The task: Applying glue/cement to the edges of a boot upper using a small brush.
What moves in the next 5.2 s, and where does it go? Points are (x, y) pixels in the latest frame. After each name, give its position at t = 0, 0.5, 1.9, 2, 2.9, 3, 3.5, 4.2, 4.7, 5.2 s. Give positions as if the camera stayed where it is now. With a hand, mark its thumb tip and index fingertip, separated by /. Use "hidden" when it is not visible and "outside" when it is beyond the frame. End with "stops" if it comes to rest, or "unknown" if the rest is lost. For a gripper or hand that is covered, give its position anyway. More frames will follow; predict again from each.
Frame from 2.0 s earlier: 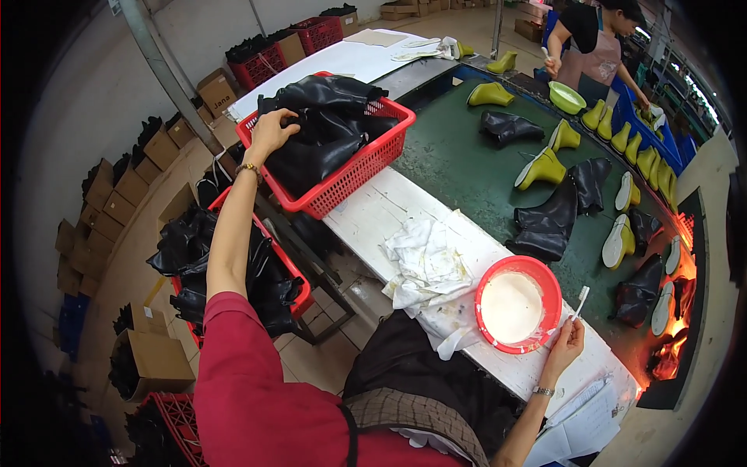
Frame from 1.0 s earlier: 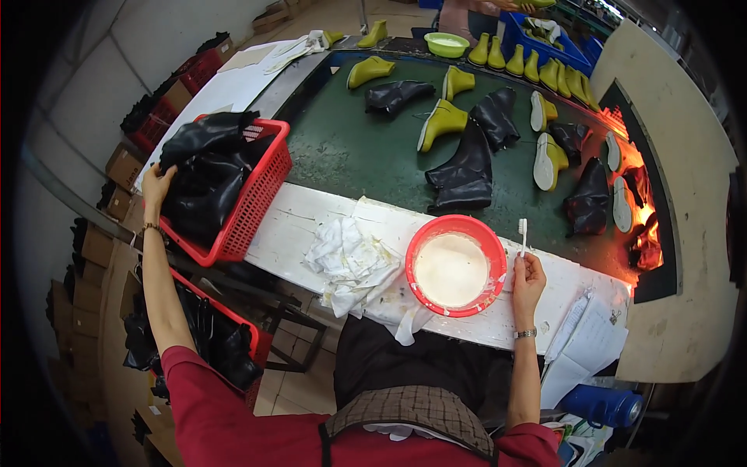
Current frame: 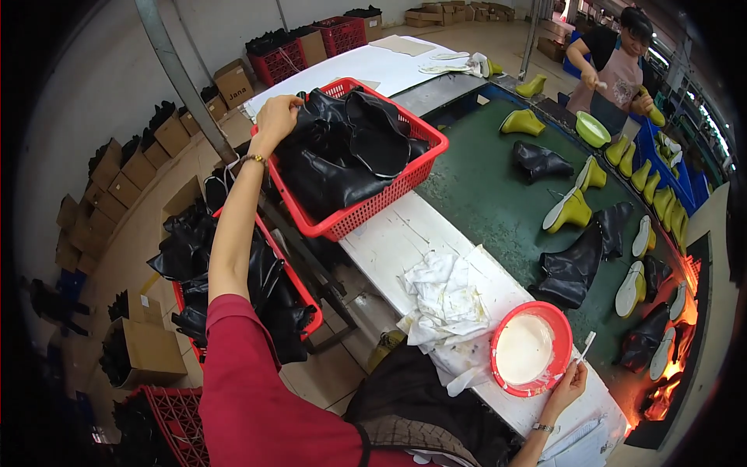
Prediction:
white toothbrush: (585, 349) (587, 356) (586, 353) (586, 350) (585, 347) (586, 347) (585, 349) (586, 313) (560, 314) (541, 343)
black leather boot upper: hidden hidden (380, 146) (380, 147) (470, 157) (465, 196) (429, 256) (431, 316) (480, 385) (443, 350)
left hand: (297, 105)/(301, 101) (338, 120)/(347, 105) (357, 127)/(344, 123) (363, 124)/(345, 123) (405, 127)/(394, 134) (409, 172)/(398, 178) (431, 271)/(428, 233) (451, 307)/(451, 323) (438, 419)/(490, 349) (441, 340)/(453, 327)
right hand: (575, 363)/(573, 361) (577, 369)/(574, 367) (575, 366)/(573, 363) (576, 364)/(575, 361) (573, 362)/(573, 358) (572, 363)/(573, 359) (571, 364)/(572, 361) (558, 332)/(567, 330) (524, 329)/(529, 332) (546, 350)/(551, 350)

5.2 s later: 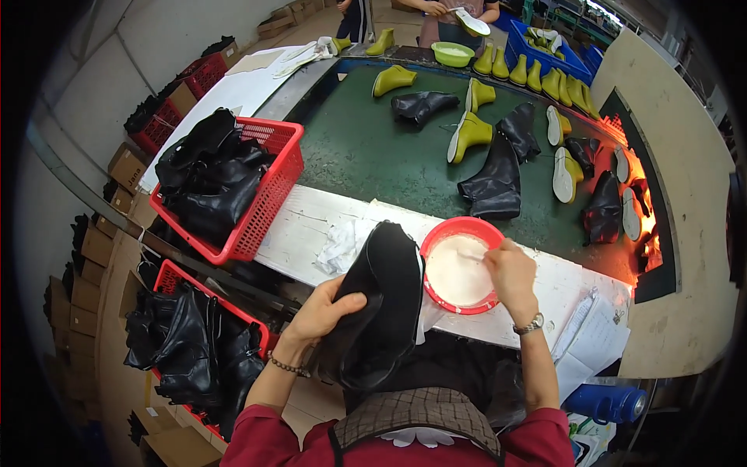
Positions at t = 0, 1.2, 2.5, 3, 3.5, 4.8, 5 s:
white toothbrush: (476, 257) (468, 282) (494, 256) (472, 287) (486, 260) (465, 260) (456, 249)
black leather boot upper: (373, 306) (386, 299) (440, 244) (438, 203) (425, 227) (393, 296) (397, 299)
left hand: (364, 297)/(373, 282) (365, 272)/(382, 276) (426, 222)/(418, 190) (421, 194)/(399, 154) (403, 202)/(397, 176) (384, 265)/(394, 238) (379, 273)/(390, 248)
right hand: (485, 260)/(490, 258) (486, 286)/(486, 275) (509, 266)/(515, 254) (491, 296)/(494, 284) (501, 268)/(503, 259) (483, 261)/(486, 253) (479, 250)/(481, 240)

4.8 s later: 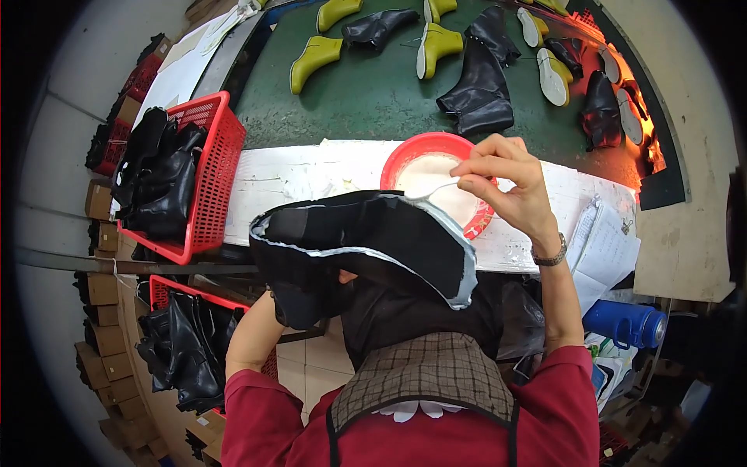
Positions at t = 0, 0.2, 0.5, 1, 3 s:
white toothbrush: (438, 187) (422, 176) (419, 189) (358, 204) (523, 151)
black leather boot upper: (362, 248) (368, 249) (377, 260) (404, 285) (362, 76)
left hand: (340, 214)/(348, 178) (338, 225)/(348, 191) (347, 205)/(359, 175) (369, 205)/(382, 179) (351, 45)/(358, 49)
right hand: (462, 185)/(462, 174) (452, 172)/(452, 160) (447, 183)/(444, 168) (387, 191)/(381, 176) (513, 167)/(509, 164)

